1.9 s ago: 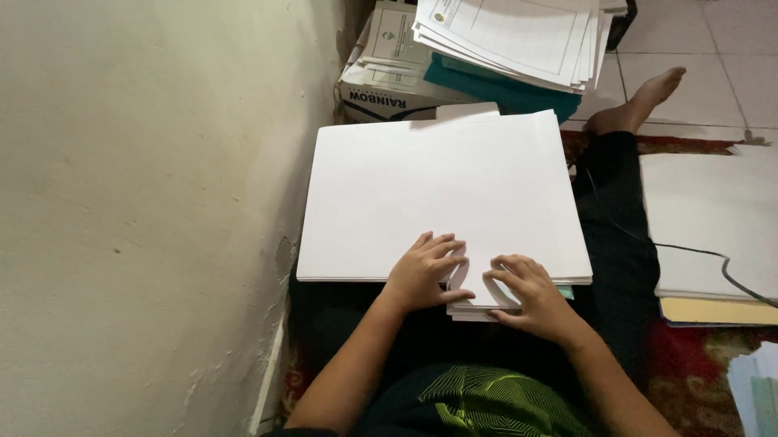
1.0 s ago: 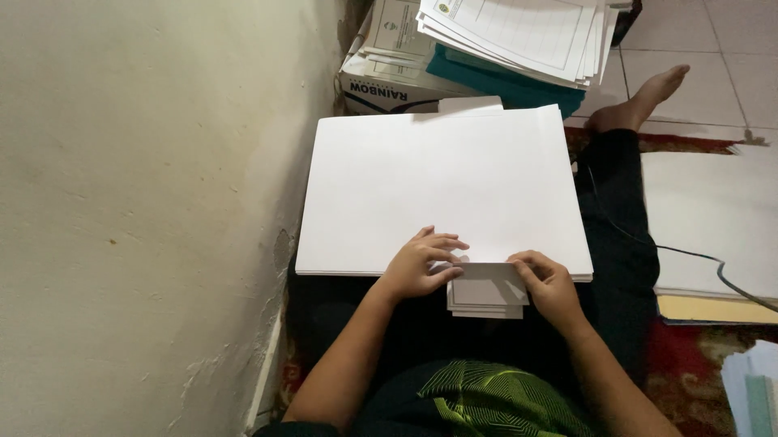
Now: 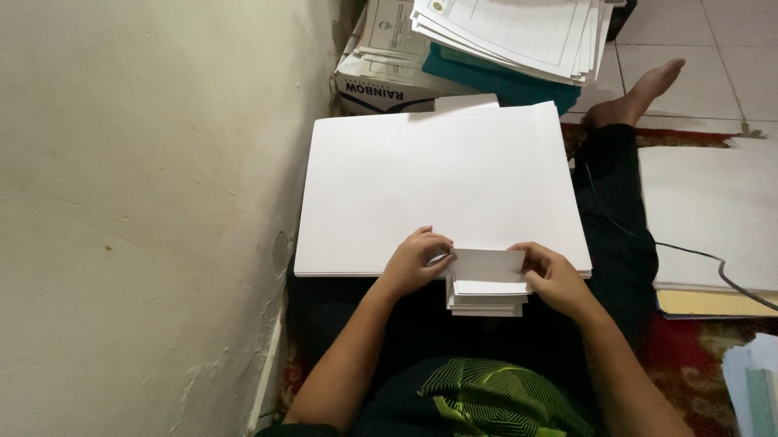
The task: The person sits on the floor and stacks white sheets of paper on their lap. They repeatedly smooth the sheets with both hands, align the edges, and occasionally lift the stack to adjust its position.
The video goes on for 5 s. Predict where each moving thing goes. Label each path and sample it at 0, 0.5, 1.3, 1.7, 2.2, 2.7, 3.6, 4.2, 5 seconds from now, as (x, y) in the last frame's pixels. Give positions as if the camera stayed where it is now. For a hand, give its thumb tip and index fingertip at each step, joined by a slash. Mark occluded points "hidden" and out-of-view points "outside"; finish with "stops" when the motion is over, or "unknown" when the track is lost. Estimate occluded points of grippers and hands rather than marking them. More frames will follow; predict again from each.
left hand: (457, 258)/(453, 253) (454, 251)/(455, 234) (452, 248)/(452, 245) (453, 248)/(455, 240) (453, 249)/(454, 246) stops
right hand: (525, 275)/(509, 251) (504, 263)/(494, 239) (454, 249)/(456, 221) (459, 244)/(467, 216) (467, 245)/(477, 216) (460, 246)/(469, 218) (460, 250)/(472, 218) (474, 245)/(488, 214) (463, 246)/(471, 216)

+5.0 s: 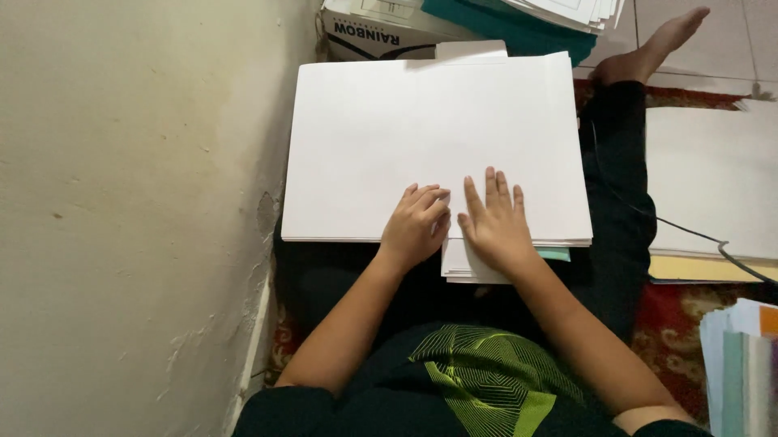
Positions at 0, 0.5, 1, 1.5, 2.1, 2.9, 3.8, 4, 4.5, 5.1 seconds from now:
white paper folder with printed cover: (435, 151) (435, 150) (437, 150) (437, 151) (437, 149) (434, 142) (408, 145) stops
left hand: (448, 216)/(446, 214) (447, 215)/(446, 212) (448, 214)/(446, 213) (450, 219)/(447, 214) (477, 237)/(472, 218) (463, 216)/(473, 205) (462, 239)/(493, 216) (476, 240)/(506, 216) stops
right hand: (461, 211)/(470, 178) (456, 210)/(462, 181) (465, 207)/(473, 177) (465, 207)/(474, 177) (492, 215)/(502, 189) (615, 203)/(587, 182) (523, 231)/(515, 203) (517, 226)/(511, 197) (504, 180)/(523, 151) (504, 178)/(523, 151)

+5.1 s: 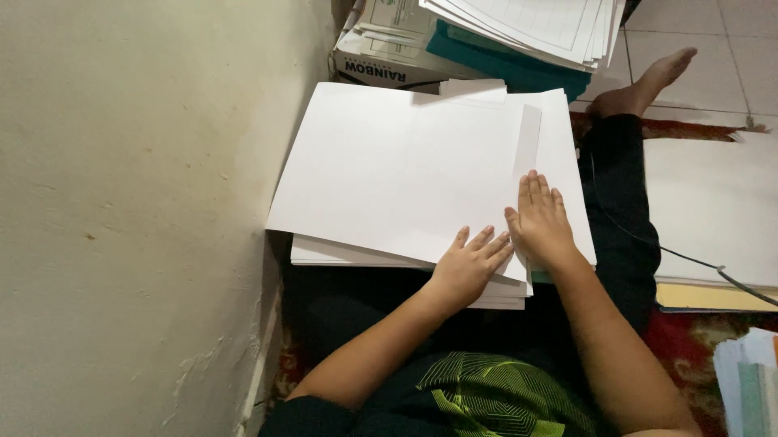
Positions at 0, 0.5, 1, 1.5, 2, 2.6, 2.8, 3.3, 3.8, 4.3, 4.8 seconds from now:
right hand: (505, 207)/(523, 181) (506, 211)/(524, 184) (508, 205)/(524, 178) (509, 198)/(524, 172) (508, 232)/(521, 205) (512, 178)/(527, 156) (513, 153)/(529, 132) (510, 179)/(524, 157) (510, 149)/(527, 130) (512, 144)/(530, 126) (513, 153)/(531, 134)

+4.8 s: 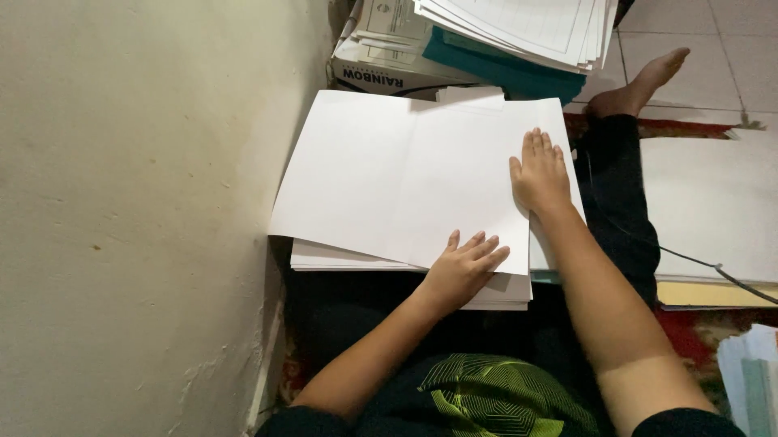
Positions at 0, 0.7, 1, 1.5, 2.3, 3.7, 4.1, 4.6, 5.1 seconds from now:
white paper folder with printed cover: (413, 183) (535, 216) (476, 186) (463, 199) (460, 199) stops
left hand: (493, 269)/(509, 248) (413, 251)/(425, 253) (372, 171)/(363, 153) (433, 185)/(410, 161) (404, 181)/(392, 158) (405, 180)/(390, 159) (404, 180)/(391, 158) (402, 183)/(390, 162) (401, 182)/(385, 161)
right hand: (511, 155)/(528, 136) (635, 152)/(619, 155) (554, 179)/(576, 164) (473, 214)/(487, 190) (414, 181)/(417, 153) (491, 174)/(521, 148) (420, 196)/(436, 161) (507, 167)/(532, 141) (517, 211)/(539, 183)

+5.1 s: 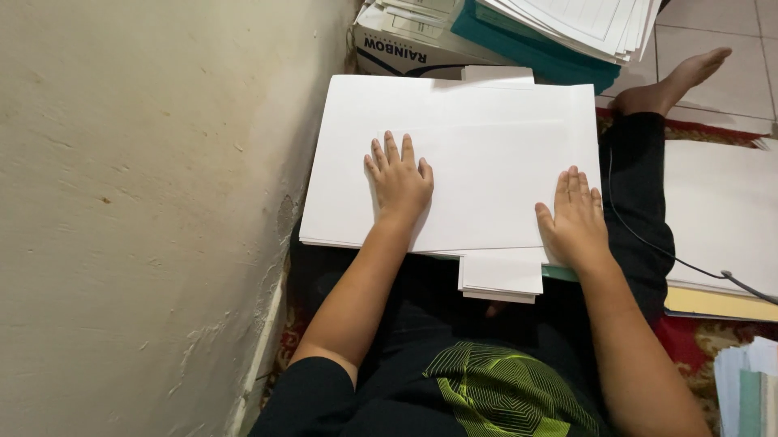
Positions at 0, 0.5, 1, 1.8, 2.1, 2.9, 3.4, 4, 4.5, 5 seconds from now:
left hand: (421, 162)/(406, 139) (421, 164)/(407, 140) (418, 166)/(408, 141) (439, 141)/(431, 120) (436, 142)/(433, 121) (413, 144)/(398, 122) (414, 146)/(403, 124) (451, 143)/(451, 120) (417, 196)/(390, 171) (424, 147)/(392, 130)
right hand: (537, 203)/(563, 177) (438, 180)/(449, 145) (519, 146)/(543, 121) (481, 157)/(510, 128) (460, 152)/(477, 124) (430, 168)/(435, 139) (523, 149)/(548, 125) (453, 175)/(466, 146) (535, 192)/(564, 165) (529, 167)/(557, 142)

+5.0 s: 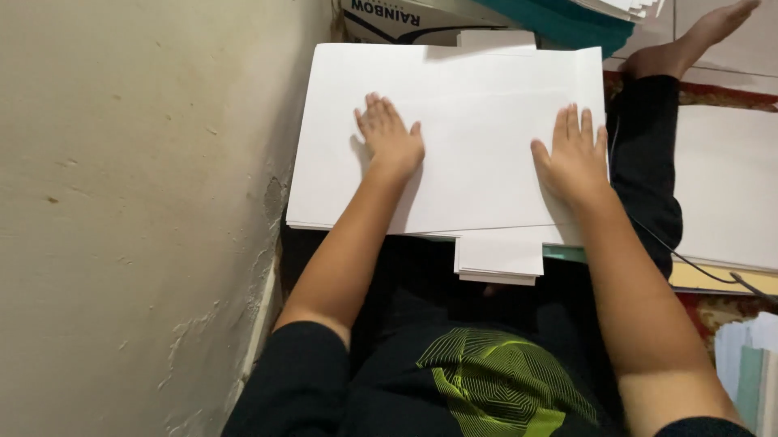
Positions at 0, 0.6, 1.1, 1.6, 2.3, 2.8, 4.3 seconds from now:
white paper folder with printed cover: (477, 161) (482, 159) (479, 162) (476, 163) (491, 161) (467, 100) outside
left hand: (421, 124)/(386, 106) (396, 126)/(383, 95) (433, 226)/(422, 186) (440, 238)/(425, 186) (472, 248)/(455, 190) (443, 197)/(452, 182) (478, 169)/(477, 175)
right hand: (531, 143)/(562, 115) (538, 135)/(561, 99) (540, 224)/(560, 190) (560, 218)/(583, 189) (608, 194)/(602, 179) (519, 229)/(510, 235) outside

